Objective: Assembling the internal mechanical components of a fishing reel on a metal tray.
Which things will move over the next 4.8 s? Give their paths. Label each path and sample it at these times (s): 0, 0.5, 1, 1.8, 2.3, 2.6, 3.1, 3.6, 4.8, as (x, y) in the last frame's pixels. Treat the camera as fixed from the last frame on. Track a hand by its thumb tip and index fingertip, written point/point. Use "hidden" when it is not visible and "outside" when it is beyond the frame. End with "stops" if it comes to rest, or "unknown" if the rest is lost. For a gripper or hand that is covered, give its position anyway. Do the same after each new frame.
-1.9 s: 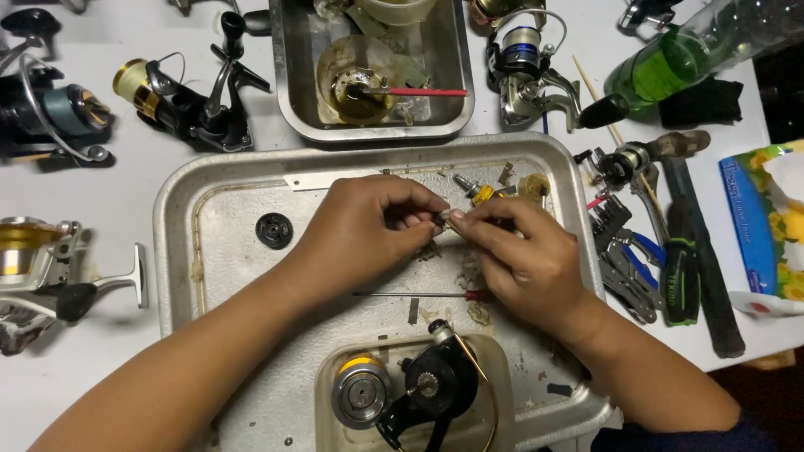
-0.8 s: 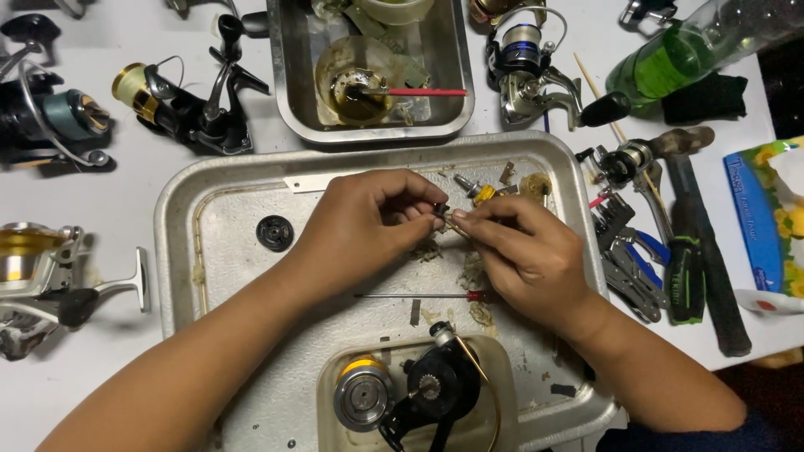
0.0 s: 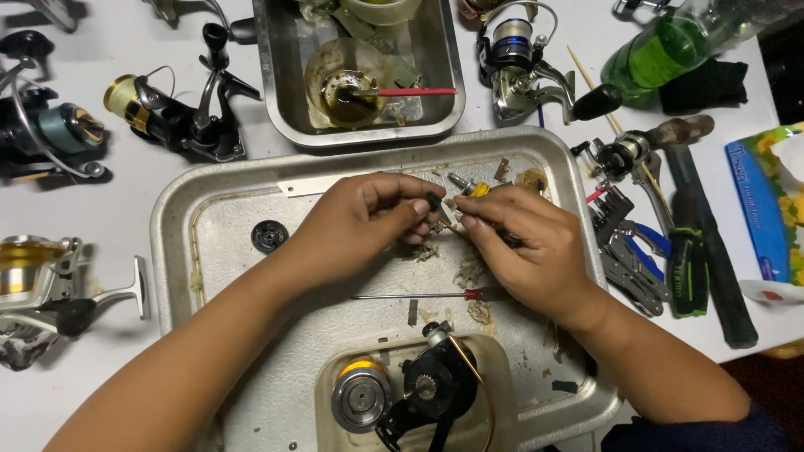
small black bushing: (432, 201) (432, 202) (438, 210) (355, 134) (329, 137) (330, 185) (331, 238) hidden hidden
small dirty tissue wad: (454, 208) (456, 211) (451, 216) (469, 261) stops
tiny metal reel part: hidden hidden hidden hidden (374, 183) (385, 182) (406, 181) (430, 176) (431, 184)
left hand: (424, 207)/(439, 192) (422, 200)/(445, 200) (431, 207)/(446, 216) (368, 141)/(373, 116) (336, 126)/(346, 115) (333, 137)/(343, 115) (337, 248)/(344, 224) (401, 152)/(439, 74) (423, 190)/(431, 175)
right hand: (468, 213)/(456, 201) (468, 214)/(458, 203) (464, 227)/(453, 224) (467, 295)/(451, 276) (401, 176)/(381, 173) (392, 174)/(389, 175) (417, 188)/(408, 178) (443, 179)/(429, 177) (442, 183)/(428, 184)

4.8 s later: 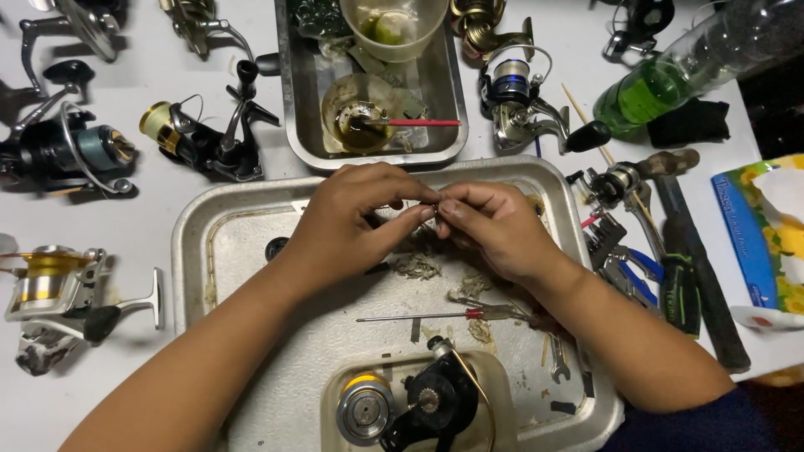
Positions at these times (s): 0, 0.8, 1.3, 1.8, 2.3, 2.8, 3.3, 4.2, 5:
dark sandpaper strip: hidden hidden hidden hidden hidden (459, 200) (401, 163) (413, 168) (414, 164)
wooden skewer: (457, 258) (457, 258) (457, 258) (457, 258) (458, 257) (450, 224) stops
left hand: (429, 213)/(436, 199) (427, 209)/(430, 198) (431, 212)/(437, 202) (379, 169)/(387, 171) (363, 152)/(376, 171) (389, 173)/(393, 153) (382, 171)/(391, 144) (388, 177)/(401, 161) (389, 184)/(399, 167)
right hand: (445, 207)/(432, 207) (438, 207)/(436, 192) (439, 211)/(436, 199) (497, 171)/(479, 158) (448, 240)/(430, 219) (466, 190)/(471, 186) (421, 194)/(417, 167) (436, 176)/(427, 167) (436, 167)/(429, 159)

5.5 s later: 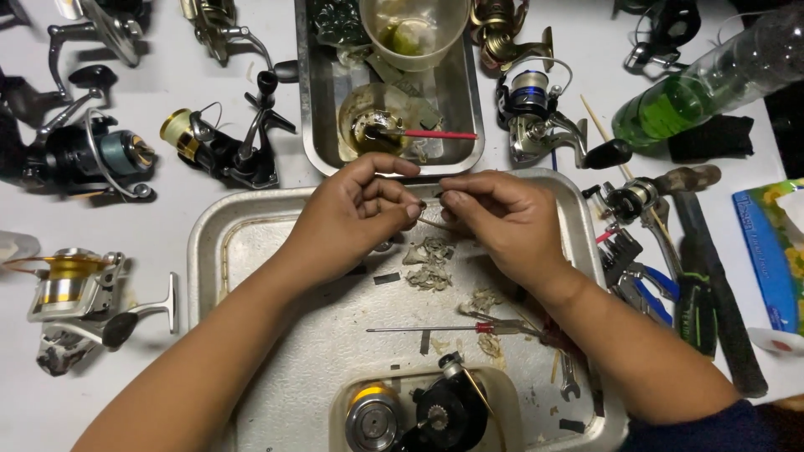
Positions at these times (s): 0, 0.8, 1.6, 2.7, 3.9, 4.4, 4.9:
left hand: (413, 216)/(412, 168) (416, 218)/(417, 169) (419, 212)/(419, 192) (420, 202)/(426, 201) (429, 213)/(425, 219) (421, 255)/(411, 261) (421, 236)/(426, 229)
right hand: (450, 193)/(446, 180) (427, 218)/(424, 189) (431, 215)/(428, 196) (431, 205)/(429, 192) (440, 213)/(444, 207) (492, 230)/(504, 231) (587, 282)/(574, 277)

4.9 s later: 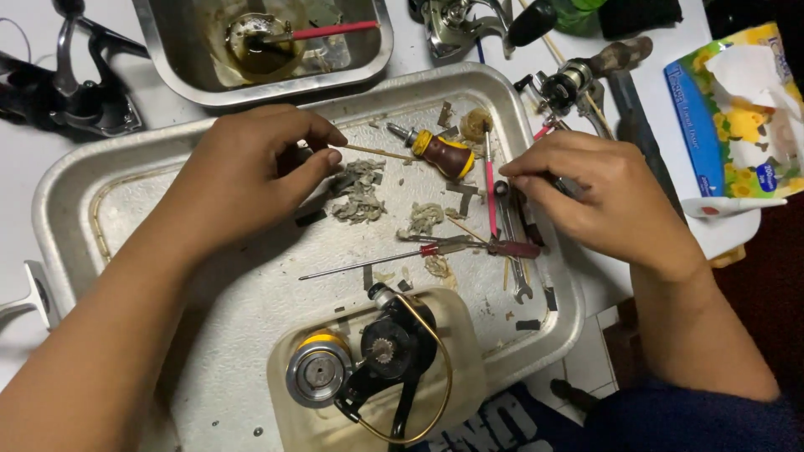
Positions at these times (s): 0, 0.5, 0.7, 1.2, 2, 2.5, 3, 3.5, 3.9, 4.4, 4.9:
dark sandpaper strip: hidden hidden hidden hidden hidden (430, 161) (362, 113) (293, 65) (293, 63) (301, 80) (302, 91)
left hand: (331, 159)/(336, 150) (338, 161)/(347, 151) (338, 164)/(349, 151) (337, 167)/(350, 159) (339, 167)/(350, 157) (327, 148)/(341, 132) (285, 101)/(288, 85) (270, 74)/(279, 62) (261, 75)/(268, 55) (289, 95)/(291, 74) (297, 102)/(297, 88)
right hand: (521, 178)/(507, 175) (518, 226)/(488, 235) (480, 244)/(466, 237) (537, 317)/(532, 305) (595, 309)/(590, 307) (437, 165)/(446, 163) (301, 110)/(294, 104) (323, 63)/(313, 40) (328, 66)/(317, 29) (323, 90)/(313, 68) (312, 106)/(305, 83)

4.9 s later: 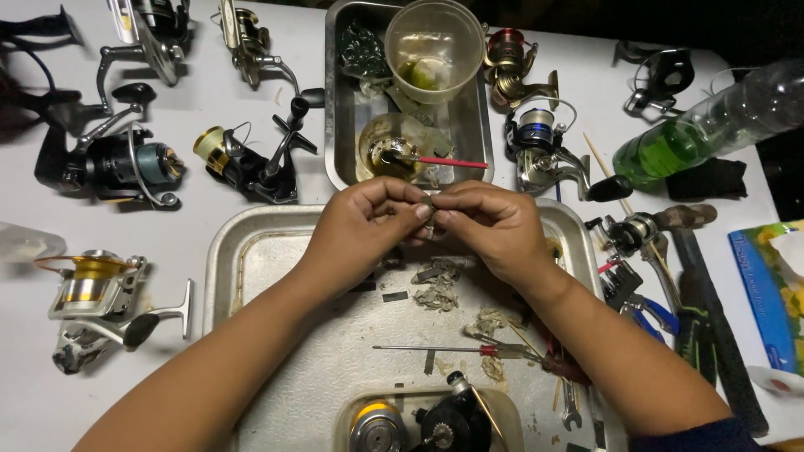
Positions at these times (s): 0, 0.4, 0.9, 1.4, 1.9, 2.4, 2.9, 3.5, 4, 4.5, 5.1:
dark sandpaper strip: (430, 205) (431, 206) (431, 206) (432, 206) (443, 195) (439, 197) stops
left hand: (425, 212)/(423, 199) (428, 213)/(432, 205) (430, 216)/(433, 213) (430, 213)/(426, 199) (437, 221)/(442, 188) (438, 225)/(442, 193) (433, 222)/(440, 200) (431, 216)/(439, 195) (426, 217)/(439, 198) stops
right hand: (436, 217)/(434, 200) (436, 214)/(437, 202) (442, 215)/(437, 210) (439, 216)/(437, 211) (446, 198)/(448, 196) (440, 206)/(436, 202) (437, 208)/(434, 206) (438, 206)/(435, 201) (438, 203)/(434, 199) (439, 199)/(435, 198) (442, 197)/(439, 195)

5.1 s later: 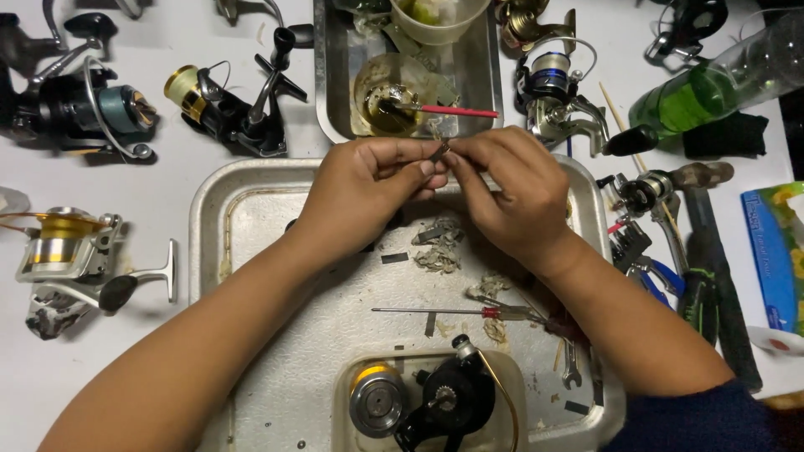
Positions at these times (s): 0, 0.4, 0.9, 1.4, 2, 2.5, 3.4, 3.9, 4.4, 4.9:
dark sandpaper strip: (441, 151) (439, 147) (438, 147) (438, 148) (442, 153) (475, 158) (482, 233) (515, 223) (508, 227) (501, 229)
short gray sandpaper strip: (430, 235) (430, 235) (430, 235) (430, 235) (430, 235) (430, 235) (430, 235) (437, 251) (431, 252) (425, 254)
large clump of soiled tissue: (437, 249) (437, 249) (437, 249) (437, 249) (437, 249) (437, 249) (360, 331) (347, 337) hidden hidden
left hand: (432, 166)/(442, 147) (428, 162)/(438, 143) (425, 163)/(433, 143) (425, 163)/(428, 149) (435, 170)/(438, 156) (452, 210)/(456, 173) (373, 317)/(367, 302) (434, 249)/(433, 244) (424, 267)/(422, 269) (418, 291)/(422, 280)
right hand: (451, 149)/(448, 146) (470, 135)/(470, 129) (477, 137)/(463, 133) (471, 144)/(458, 140) (447, 152)/(448, 145) (486, 134)/(500, 130) (489, 231)/(492, 219) (529, 221)/(531, 207) (521, 225)/(527, 214) (512, 226)/(516, 216)

